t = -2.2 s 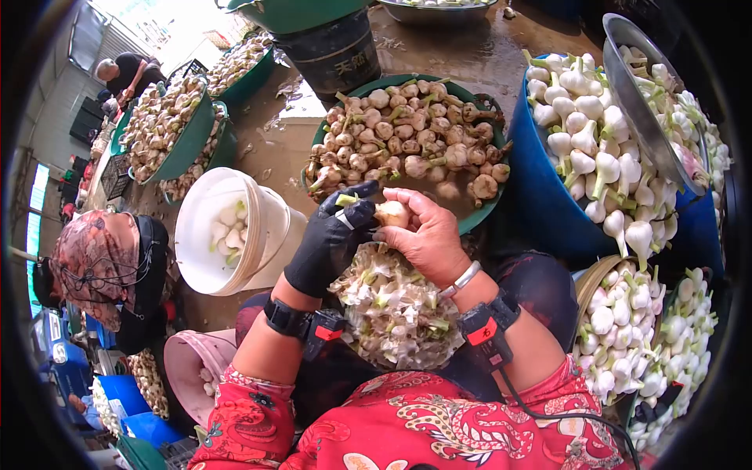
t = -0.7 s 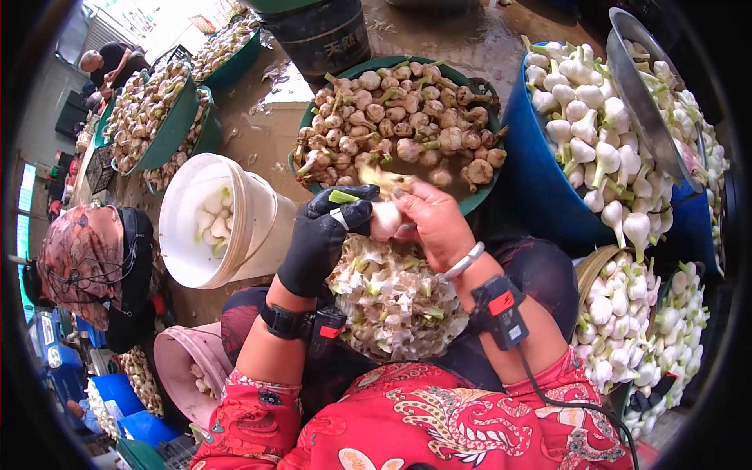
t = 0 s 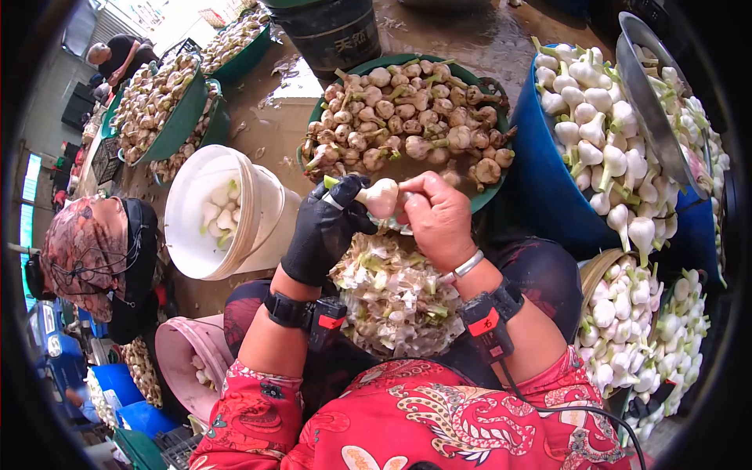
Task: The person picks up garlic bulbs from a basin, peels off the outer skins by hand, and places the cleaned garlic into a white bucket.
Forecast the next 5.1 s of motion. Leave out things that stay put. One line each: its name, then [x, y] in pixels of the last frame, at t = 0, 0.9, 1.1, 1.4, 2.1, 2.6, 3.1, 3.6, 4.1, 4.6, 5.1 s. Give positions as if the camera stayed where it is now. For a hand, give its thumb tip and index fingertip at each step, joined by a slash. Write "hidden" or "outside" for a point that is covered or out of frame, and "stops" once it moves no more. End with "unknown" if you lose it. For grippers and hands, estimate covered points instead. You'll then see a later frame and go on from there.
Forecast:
garlic bulb with green stem: [381, 197] [378, 197] [382, 194] [389, 198] [152, 350] hidden hidden hidden hidden hidden hidden
large garlic bulb with green stem: hidden hidden hidden hidden hidden hidden [412, 183] [401, 193] [395, 216] [396, 223] [382, 220]
left hand: [347, 183]/[364, 184] [351, 205]/[358, 197] [358, 206]/[363, 194] [365, 214]/[369, 201] [133, 310]/[129, 309] [389, 169]/[377, 146] [385, 164]/[393, 168] [364, 190]/[375, 189] [369, 216]/[375, 203] [361, 214]/[369, 190] [356, 203]/[365, 192]
right hand: [401, 195]/[401, 191] [410, 190]/[406, 198] [401, 197]/[398, 199] [414, 191]/[410, 194] [462, 156]/[460, 157] [461, 169]/[459, 145] [397, 207]/[414, 149] [396, 203]/[396, 168] [405, 190]/[385, 201] [403, 199]/[376, 211] [397, 197]/[390, 185]

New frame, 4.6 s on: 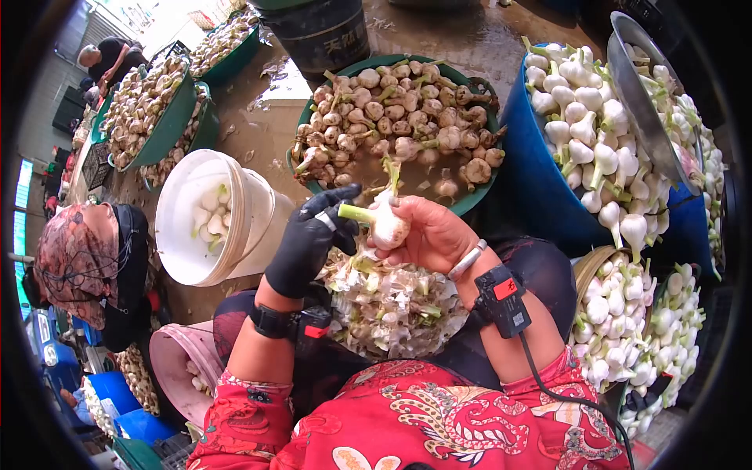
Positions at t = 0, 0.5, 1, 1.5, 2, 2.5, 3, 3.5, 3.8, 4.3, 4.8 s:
large garlic bulb with green stem: [388, 226] [374, 223] [355, 202] [329, 188] hidden hidden hidden hidden hidden hidden hidden
garlic bulb with long stem: hidden hidden hidden [368, 199] [363, 190] [390, 185] [382, 198] [379, 197] [379, 207] [389, 204] [373, 206]
left hand: [352, 217]/[360, 193] [348, 206]/[356, 195] [337, 207]/[338, 181] [298, 200]/[309, 179] [369, 199]/[366, 180] [365, 168]/[376, 169] [350, 190]/[361, 179] [360, 199]/[362, 184] [356, 210]/[361, 194] [354, 203]/[358, 184] [346, 193]/[355, 185]
right hand: [394, 202]/[368, 214] [388, 200]/[382, 188] [372, 235]/[382, 227] [394, 190]/[399, 201] [431, 162]/[429, 170] [393, 196]/[409, 157] [367, 216]/[379, 182] [368, 219]/[383, 174] [389, 192]/[374, 191] [393, 194]/[385, 183] [381, 201]/[381, 189]

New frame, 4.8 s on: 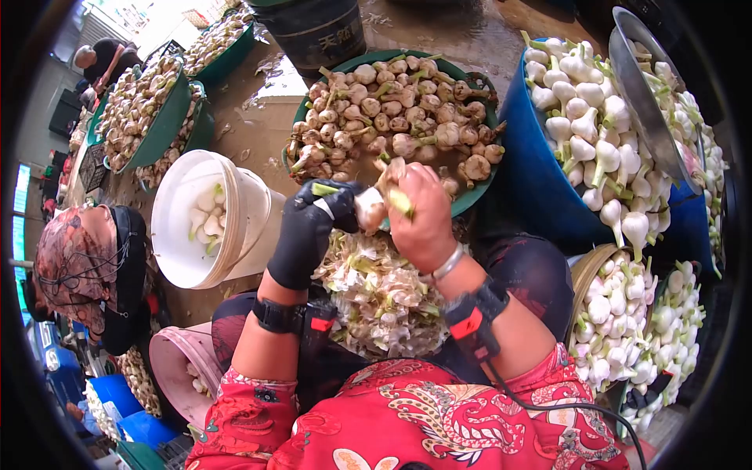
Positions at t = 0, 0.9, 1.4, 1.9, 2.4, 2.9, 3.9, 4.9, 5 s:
small garlic bulb with green stem: hidden [342, 176] [358, 178] [372, 203] [375, 200] [376, 200] [375, 214] [370, 202] [373, 202]
left hand: [342, 195]/[351, 186] [313, 194]/[314, 180] [357, 190]/[357, 173] [336, 199]/[343, 180] [346, 193]/[356, 182] [342, 193]/[358, 187] [347, 214]/[356, 200] [342, 198]/[353, 188] [347, 200]/[358, 189]
right hand: [378, 203]/[378, 190] [455, 139]/[452, 152] [444, 140]/[440, 132] [370, 198]/[367, 183] [364, 216]/[371, 182] [370, 207]/[371, 181] [382, 198]/[369, 208] [364, 226]/[366, 185] [361, 226]/[366, 184]

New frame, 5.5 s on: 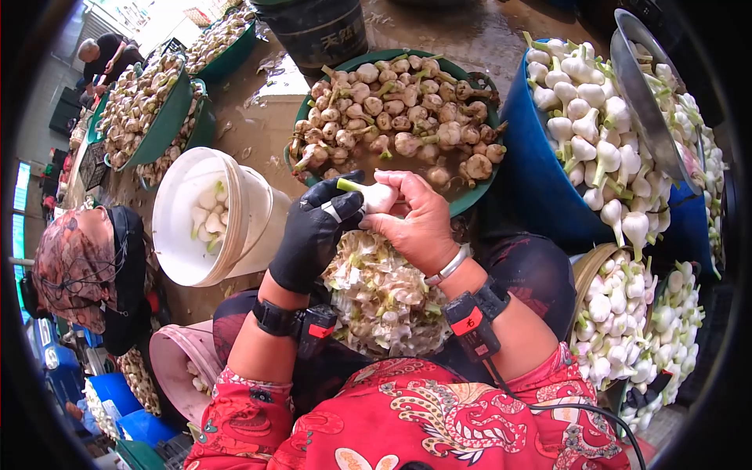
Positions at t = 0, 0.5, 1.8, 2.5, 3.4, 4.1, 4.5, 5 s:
small garlic bulb with green stem: [377, 199] [370, 208] [366, 196] [372, 193] [364, 197] [354, 205] [349, 191] [202, 228]
left hand: [350, 197]/[362, 183] [350, 207]/[355, 185] [338, 186]/[351, 175] [365, 210]/[361, 205] [368, 223]/[367, 209] [345, 223]/[343, 206] [322, 204]/[329, 184] [180, 263]/[184, 241]
right hand: [365, 218]/[377, 177] [372, 221]/[358, 235] [390, 214]/[388, 204] [400, 194]/[398, 197] [387, 212]/[386, 204] [379, 205]/[386, 211] [397, 208]/[395, 209] [382, 189]/[386, 204]

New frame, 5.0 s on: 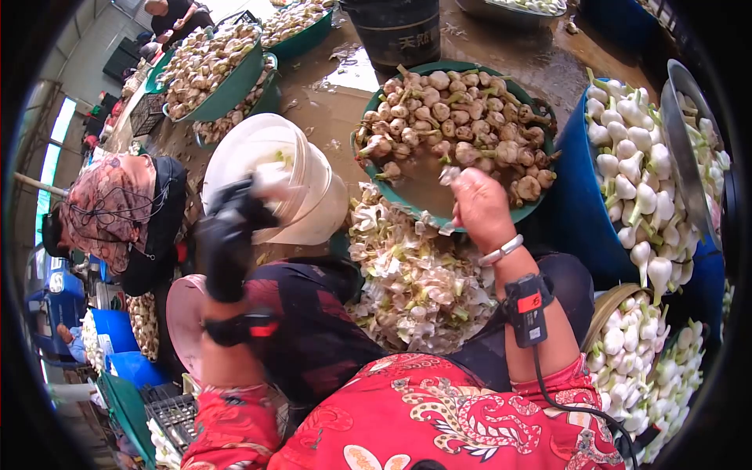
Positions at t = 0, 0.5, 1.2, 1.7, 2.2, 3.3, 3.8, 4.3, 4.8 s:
garlic bulb with thick stem: [391, 170] [391, 170] [439, 188] [446, 187] [446, 189] [445, 181] [445, 187] [445, 185] [436, 184]
left hand: [243, 207]/[252, 187] [329, 194]/[339, 177] [400, 176]/[411, 172] [418, 183]/[432, 177] [419, 183]/[428, 177] [425, 184]/[432, 171] [422, 181]/[435, 173] [426, 182]/[433, 172] [442, 205]/[432, 156]
right hand: [448, 182]/[449, 197] [433, 260]/[440, 258] [432, 202]/[436, 163] [433, 202]/[446, 165] [439, 191]/[445, 167] [448, 180]/[448, 160] [456, 179]/[445, 170] [451, 180]/[449, 164] [463, 170]/[449, 184]

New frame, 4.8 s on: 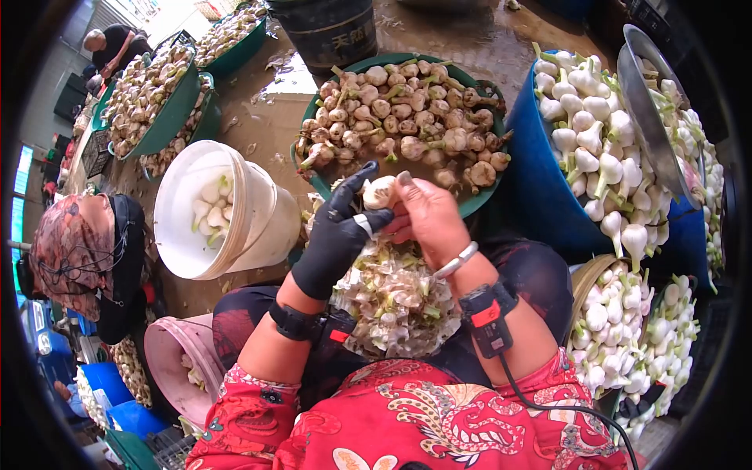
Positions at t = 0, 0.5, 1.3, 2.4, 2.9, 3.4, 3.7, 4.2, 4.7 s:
garlic bulb with thick stem: [378, 194] [374, 193] [338, 209] [358, 213] [356, 213] [355, 218] [372, 220] [385, 229] hidden
left hand: [386, 217]/[369, 164] [383, 213]/[379, 171] [325, 212]/[347, 177] [377, 240]/[361, 182] [361, 232]/[361, 179] [375, 243]/[363, 186] [386, 250]/[375, 186] [357, 237]/[363, 193] [343, 187]/[336, 163]
right hand: [403, 175]/[391, 192] [397, 194]/[395, 183] [407, 204]/[404, 200] [406, 184]/[410, 191] [382, 219]/[379, 215] [429, 169]/[420, 169] [389, 214]/[393, 210] [408, 241]/[402, 244] [431, 184]/[431, 180]

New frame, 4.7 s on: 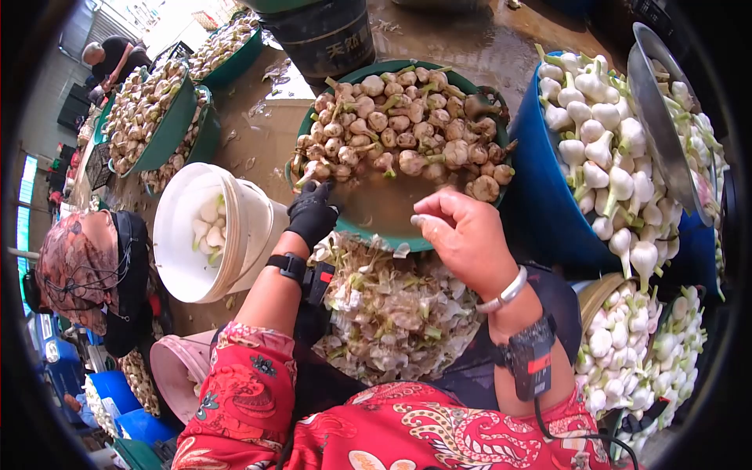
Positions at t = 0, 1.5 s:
purple-tinged garlic bulb: [316, 172] [389, 223]
left hand: [338, 209]/[331, 184] [344, 233]/[361, 217]
right hand: [421, 220]/[422, 214] [372, 256]/[382, 204]

